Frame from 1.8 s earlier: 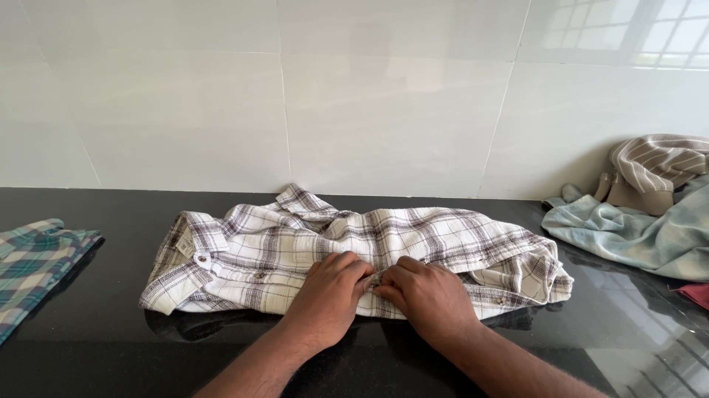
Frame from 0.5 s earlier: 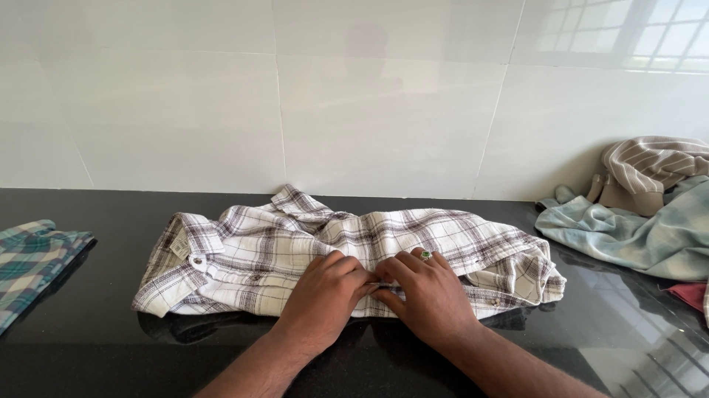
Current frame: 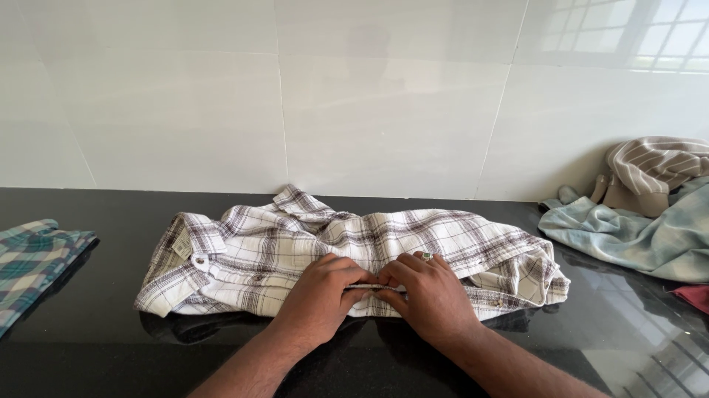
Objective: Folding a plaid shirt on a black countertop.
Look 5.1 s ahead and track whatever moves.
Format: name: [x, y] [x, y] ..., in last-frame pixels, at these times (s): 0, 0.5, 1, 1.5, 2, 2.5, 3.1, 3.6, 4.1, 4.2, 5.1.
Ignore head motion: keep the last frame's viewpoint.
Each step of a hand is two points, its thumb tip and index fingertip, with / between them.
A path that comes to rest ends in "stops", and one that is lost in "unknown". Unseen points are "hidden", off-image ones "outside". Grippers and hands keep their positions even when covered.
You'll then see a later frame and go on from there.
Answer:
white and brown plaid shirt: [356, 248] [353, 246] [352, 248] [357, 250] [353, 251] [353, 250] [356, 258] [308, 251] [299, 253] [303, 253] [312, 253]
left hand: [370, 298]/[367, 287] [369, 300]/[365, 285] [371, 300]/[365, 291] [368, 300]/[363, 298] [369, 293]/[369, 289] [375, 286]/[362, 291] [304, 301]/[305, 280] [232, 266]/[244, 256] [370, 303]/[371, 268] [370, 303]/[367, 274] [371, 290]/[367, 286]
right hand: [377, 298]/[385, 282] [378, 300]/[384, 284] [382, 298]/[386, 289] [383, 297]/[388, 287] [382, 297]/[385, 287] [392, 302]/[393, 285] [482, 271]/[481, 270] [476, 288]/[476, 253] [453, 290]/[439, 266] [447, 292]/[439, 269] [382, 312]/[389, 301]

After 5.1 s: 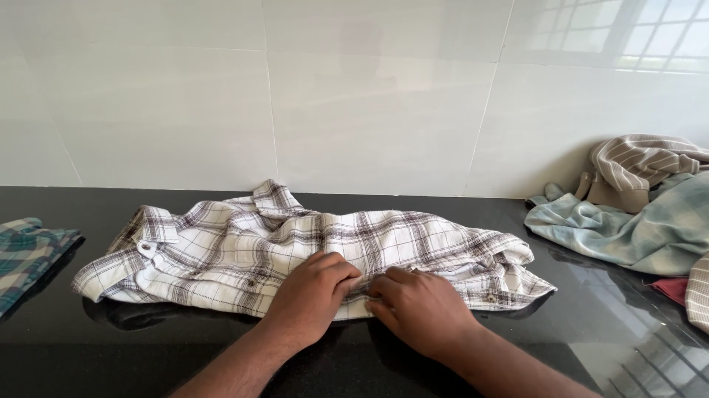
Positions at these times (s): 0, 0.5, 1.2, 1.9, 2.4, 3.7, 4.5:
left hand: [359, 286]/[355, 282] [360, 287]/[358, 281] [364, 297]/[363, 283] [362, 295]/[360, 284] [366, 301]/[362, 286] [363, 298]/[361, 284] [361, 296]/[358, 284]
right hand: [370, 307]/[377, 297] [371, 302]/[378, 291] [378, 297]/[385, 285] [375, 297]/[378, 276] [372, 297]/[381, 280] [375, 297]/[379, 280] [381, 281]/[377, 272]

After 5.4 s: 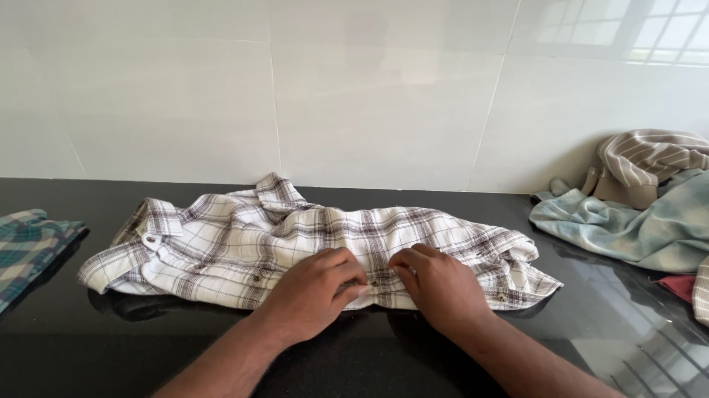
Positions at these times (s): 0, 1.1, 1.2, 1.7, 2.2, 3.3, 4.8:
white and brown plaid shirt: [307, 243] [288, 256] stops
left hand: [368, 297]/[359, 287] [376, 302]/[377, 284] [377, 300]/[378, 286] [380, 301]/[383, 286] [366, 297]/[379, 286] [380, 283]/[376, 285] [382, 300]/[377, 290]
right hand: [394, 272]/[396, 266] [438, 315]/[459, 316] [445, 305]/[454, 309] [501, 289]/[505, 276] [411, 289]/[412, 287] [393, 309]/[395, 295] [393, 297]/[397, 282]

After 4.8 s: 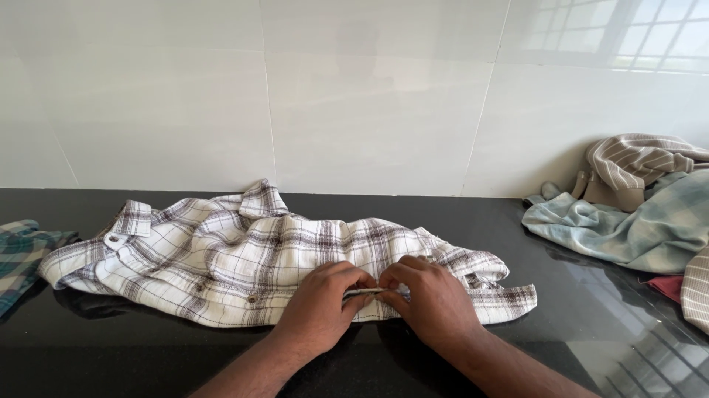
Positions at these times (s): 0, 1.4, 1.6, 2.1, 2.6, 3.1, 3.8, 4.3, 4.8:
left hand: [371, 303]/[367, 294] [375, 323]/[366, 314] [395, 316]/[398, 286] [431, 284]/[431, 274] [437, 271]/[436, 271] [440, 285]/[442, 273] [438, 291]/[441, 280] [435, 294]/[432, 282] [434, 307]/[430, 294]
right hand: [382, 300]/[386, 285] [428, 278]/[429, 274] [470, 281]/[466, 278] [444, 308]/[449, 300] [439, 287]/[458, 285] [449, 287]/[461, 271] [443, 296]/[451, 278] [438, 295]/[445, 282] [448, 300]/[451, 288]

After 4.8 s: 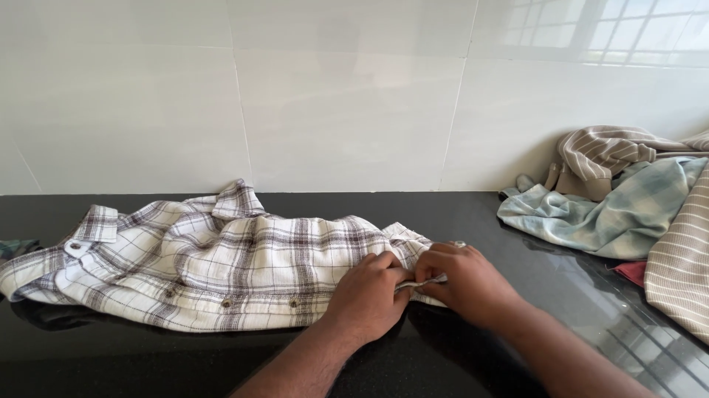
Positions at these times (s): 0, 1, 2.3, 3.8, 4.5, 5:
white and brown plaid shirt: [253, 263] [249, 265] [317, 258] [319, 241] [324, 242] [307, 238]
left hand: [410, 297]/[407, 284] [416, 296]/[409, 285] [166, 263]/[154, 232] [170, 240]/[124, 269] [207, 251]/[184, 232] [133, 212]/[117, 211]
right hand: [423, 289]/[425, 277] [492, 249]/[487, 242] [475, 226]/[484, 194] [427, 240]/[427, 232] [429, 238]/[429, 230] [439, 222]/[436, 207]

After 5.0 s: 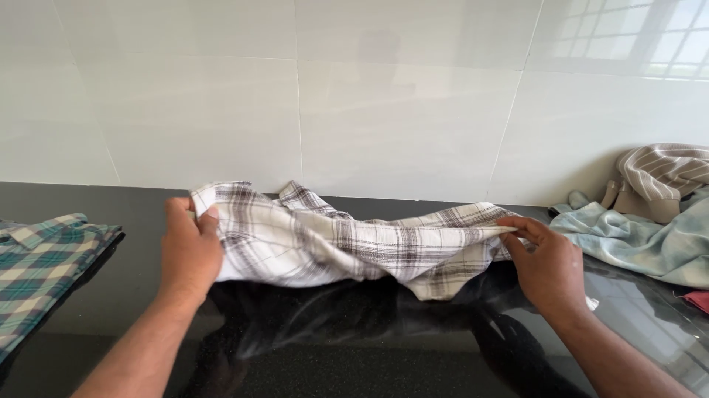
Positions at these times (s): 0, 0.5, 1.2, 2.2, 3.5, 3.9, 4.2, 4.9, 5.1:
white and brown plaid shirt: [371, 245] [368, 268] [361, 271] [365, 291] [370, 264] [371, 273] [348, 268] [373, 270] [381, 271]
left hand: [214, 210]/[199, 209] [231, 229]/[223, 203] [216, 231]/[209, 236] [343, 306]/[346, 279] [357, 315]/[352, 272] [355, 313]/[352, 270] [471, 290]/[465, 270] [535, 285]/[520, 280] [563, 296]/[545, 297]
right hand: [505, 239]/[501, 223] [469, 273]/[495, 213] [472, 277]/[465, 237] [462, 245]/[474, 234] [560, 276]/[551, 253] [593, 266]/[621, 270] [600, 241]/[582, 228] [582, 282]/[584, 294] [643, 228]/[611, 232]

